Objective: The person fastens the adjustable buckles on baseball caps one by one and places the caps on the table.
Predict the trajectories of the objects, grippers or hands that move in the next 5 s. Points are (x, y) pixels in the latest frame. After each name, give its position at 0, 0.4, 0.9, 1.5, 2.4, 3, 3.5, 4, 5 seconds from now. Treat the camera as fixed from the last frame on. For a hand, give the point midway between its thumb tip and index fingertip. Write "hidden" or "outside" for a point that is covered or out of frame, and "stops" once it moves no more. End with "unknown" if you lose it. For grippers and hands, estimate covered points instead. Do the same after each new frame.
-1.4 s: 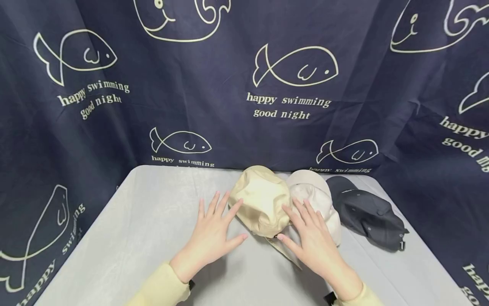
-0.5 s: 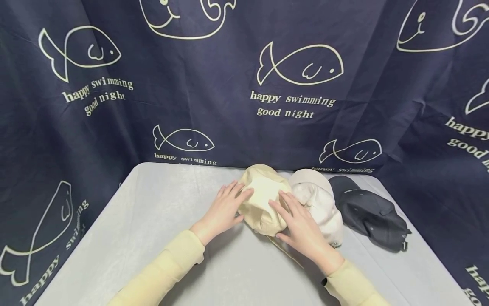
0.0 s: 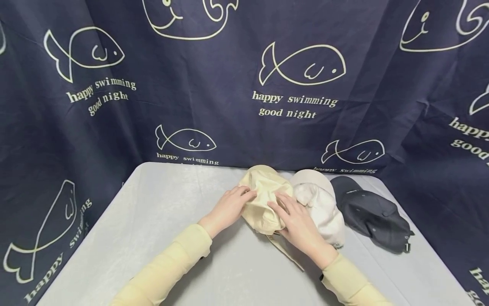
cream baseball cap: (265, 200) (265, 198) (265, 189) (261, 176) (259, 173) (257, 180) (255, 188) (254, 187) (262, 191)
left hand: (256, 200) (252, 199) (249, 183) (246, 164) (240, 156) (236, 162) (235, 165) (243, 160) (260, 179)
right hand: (279, 218) (281, 212) (290, 201) (290, 172) (292, 153) (290, 156) (286, 156) (283, 153) (282, 154)

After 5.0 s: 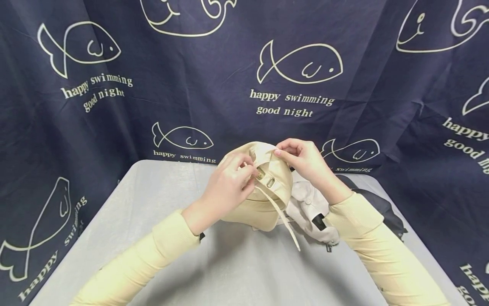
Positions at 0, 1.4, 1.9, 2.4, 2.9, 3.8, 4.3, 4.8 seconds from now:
cream baseball cap: (260, 189) (253, 189) (254, 189) (253, 189) (254, 189) (252, 188) (250, 186) (249, 185)
left hand: (258, 177) (266, 181) (268, 179) (269, 179) (271, 179) (272, 176) stops
right hand: (279, 152) (277, 158) (279, 157) (280, 159) (286, 159) (274, 179) (273, 175) (277, 173)

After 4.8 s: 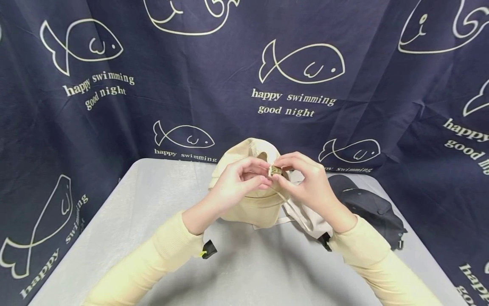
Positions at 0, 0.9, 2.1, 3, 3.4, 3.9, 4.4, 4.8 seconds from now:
left hand: (272, 173) (274, 200) (301, 213) (290, 210) (279, 201) (267, 186) (258, 171) (254, 164)

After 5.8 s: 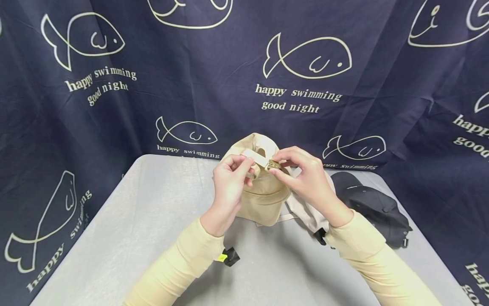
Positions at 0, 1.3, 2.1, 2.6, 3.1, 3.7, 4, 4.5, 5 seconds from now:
left hand: (256, 161) (257, 163) (260, 163) (265, 167) (267, 168) (267, 172) (259, 159) (260, 157) (267, 160)

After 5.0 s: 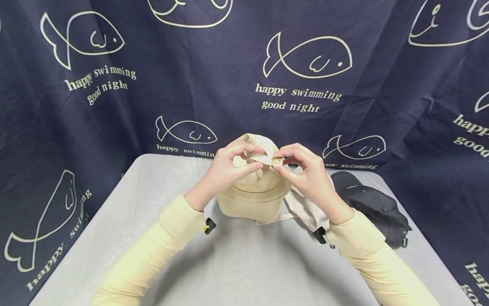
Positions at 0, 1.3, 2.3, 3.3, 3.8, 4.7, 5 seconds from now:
left hand: (267, 159) (271, 165) (266, 167) (269, 168) (268, 168) (275, 169) (276, 171)

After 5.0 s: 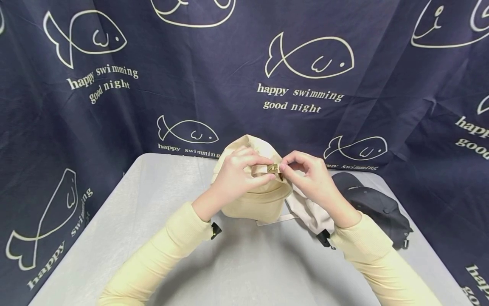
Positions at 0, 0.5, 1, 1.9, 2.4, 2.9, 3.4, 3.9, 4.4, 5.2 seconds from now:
left hand: (278, 171) (276, 171) (270, 169) (261, 165) (261, 164) (261, 163) (263, 164) (267, 165) stops
right hand: (286, 168) (285, 168) (289, 167) (306, 161) (310, 162) (310, 156) (293, 161) (278, 167) (269, 169) (269, 168)

